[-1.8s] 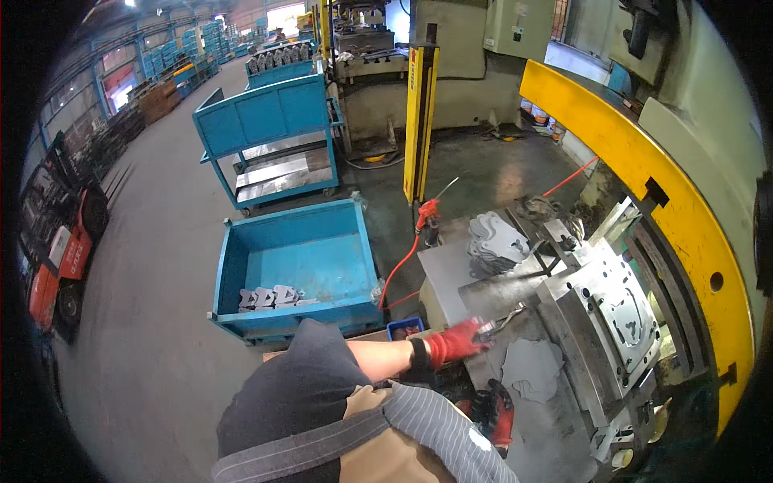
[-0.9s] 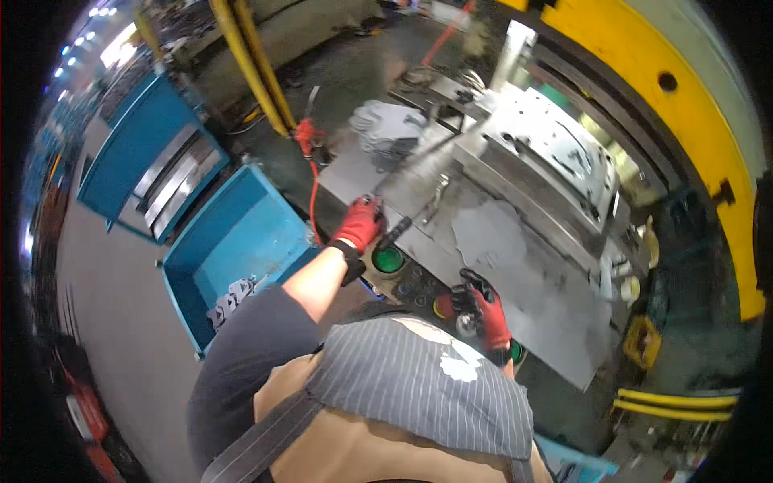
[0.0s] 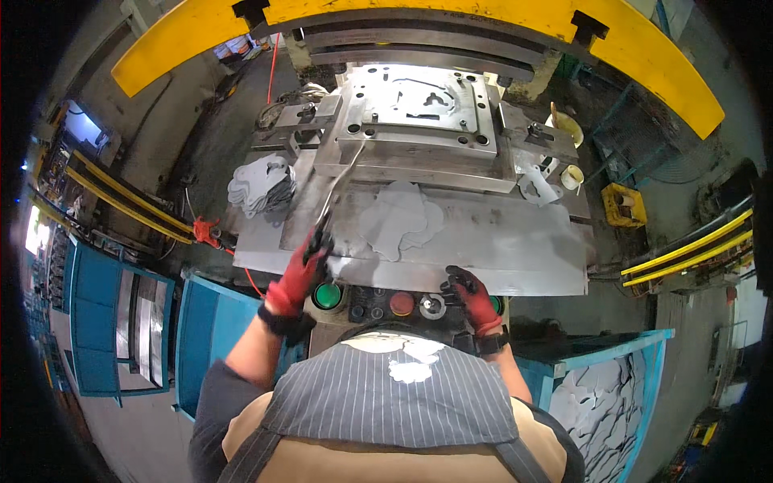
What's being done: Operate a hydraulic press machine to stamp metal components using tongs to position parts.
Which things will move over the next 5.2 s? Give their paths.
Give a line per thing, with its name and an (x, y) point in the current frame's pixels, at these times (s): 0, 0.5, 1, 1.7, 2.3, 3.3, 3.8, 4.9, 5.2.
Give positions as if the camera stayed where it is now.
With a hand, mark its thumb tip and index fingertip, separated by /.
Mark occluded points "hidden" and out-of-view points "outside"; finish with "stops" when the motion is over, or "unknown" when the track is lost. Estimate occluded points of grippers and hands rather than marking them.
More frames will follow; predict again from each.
metal tongs: (336, 196) (390, 107) (325, 160) (228, 213) (287, 215) (300, 219) (313, 219) (271, 304) (270, 308)
flat metal plate: (422, 97) (432, 102) (357, 110) (255, 178) stops
flat metal plate: (400, 219) (400, 219) (400, 219) (400, 219) (397, 203) (434, 133) (416, 101) stops
left hand: (323, 248)/(321, 224) (381, 139)/(384, 122) (316, 213)/(311, 183) (241, 245)/(245, 252) (317, 255)/(314, 242) (325, 256)/(319, 244) (333, 254)/(327, 243) (321, 318)/(320, 302) (319, 314)/(321, 299)
right hand: (452, 285)/(450, 271) (448, 296)/(448, 278) (446, 293)/(445, 276) (428, 247)/(441, 224) (390, 233)/(387, 209) (480, 143)/(476, 137) (436, 101)/(446, 97) (494, 313)/(495, 308) (493, 314)/(494, 310)

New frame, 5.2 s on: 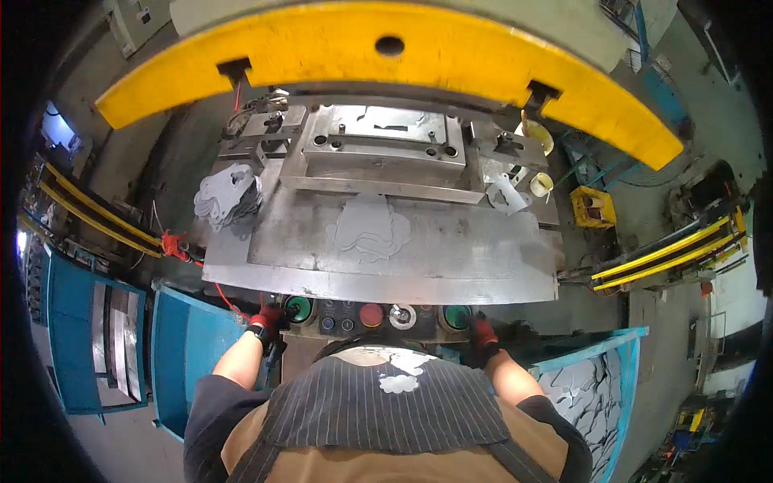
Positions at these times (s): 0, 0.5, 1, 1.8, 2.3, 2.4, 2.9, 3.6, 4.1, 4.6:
metal tongs: (245, 319) (247, 318) (269, 234) (348, 120) (226, 230) (215, 222) (230, 227) (256, 229) (242, 238) (224, 257)
flat metal plate: (389, 121) (389, 121) (389, 121) (394, 114) (229, 191) stops
flat metal plate: (371, 226) (371, 226) (371, 226) (371, 226) (371, 226) (371, 226) (372, 220) (396, 235) (404, 251) (394, 109)
left hand: (293, 324)/(294, 308) (289, 306)/(290, 304) (277, 281)/(277, 265) (349, 141)/(349, 140) (228, 246)/(235, 249) (219, 246)/(225, 251) (252, 264)/(257, 252) (278, 277)/(279, 257) (263, 274)/(266, 258) (250, 288)/(252, 276)
right hand: (465, 321)/(466, 317) (468, 314)/(469, 312) (463, 287)/(473, 275) (464, 275)/(474, 262) (468, 273)/(478, 260) (465, 269)/(473, 257) (367, 230)/(394, 202) (408, 255)/(425, 212) (436, 234)/(433, 230) (419, 102)/(431, 103)

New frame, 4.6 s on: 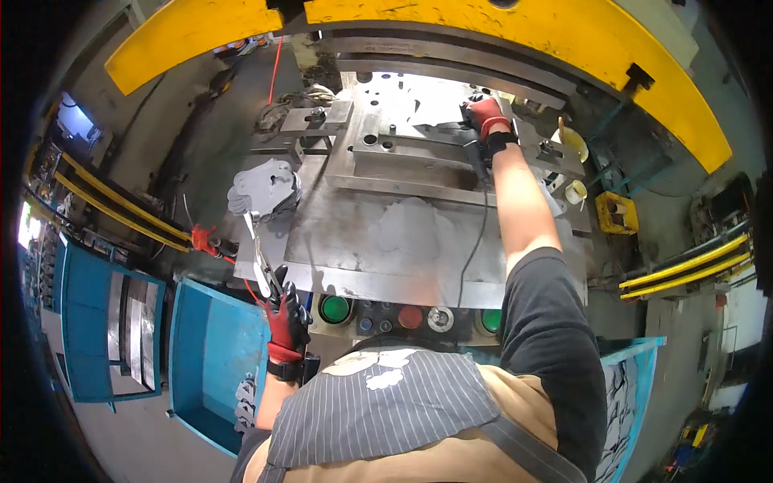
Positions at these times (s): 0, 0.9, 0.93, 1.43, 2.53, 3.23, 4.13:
metal tongs: (260, 256) (264, 310) (268, 308) hidden (267, 308) (424, 126) (251, 214)
flat metal plate: (437, 109) (439, 110) (439, 110) (439, 110) (439, 110) (444, 108) (263, 187)
left hand: (288, 289)/(290, 276) (282, 322)/(284, 315) (287, 322)/(288, 315) (331, 307)/(325, 298) (285, 331)/(285, 326) (428, 146)/(426, 137) (254, 240)/(263, 242)
right hand: (465, 104)/(476, 106) (539, 322)/(541, 314) (541, 329)/(542, 321) (496, 323)/(497, 311) (505, 319)/(517, 303) (497, 281)/(509, 273) (499, 280)/(509, 271)

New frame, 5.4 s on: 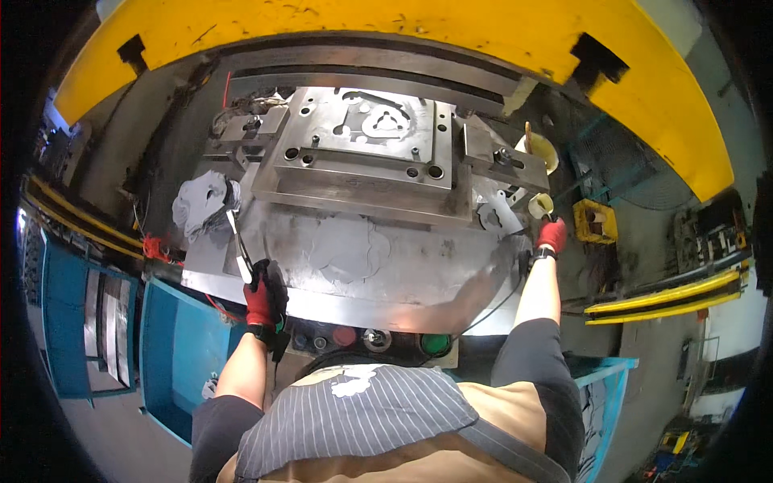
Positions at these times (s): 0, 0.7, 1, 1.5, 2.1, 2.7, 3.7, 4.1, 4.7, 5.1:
metal tongs: (240, 248) (249, 242) (249, 243) (249, 243) (252, 240) (251, 243) (254, 243) stops
thin oil brush: (547, 215) (548, 212) (548, 212) (555, 211) (555, 219) (558, 217) (466, 135) (366, 102) stops
left hand: (260, 269)/(267, 264) (267, 264)/(277, 263) (269, 267)/(276, 265) (269, 268)/(273, 268) (268, 267)/(275, 262) (270, 268)/(276, 269) (272, 269)/(276, 272) stops
right hand: (544, 216)/(552, 221) (545, 217)/(553, 216) (547, 213)/(552, 217) (555, 219)/(561, 216) (556, 227)/(564, 224) (562, 226)/(566, 228) (495, 173)/(499, 155) (398, 123)/(404, 107) (395, 125)/(396, 110) (398, 128)/(400, 112)

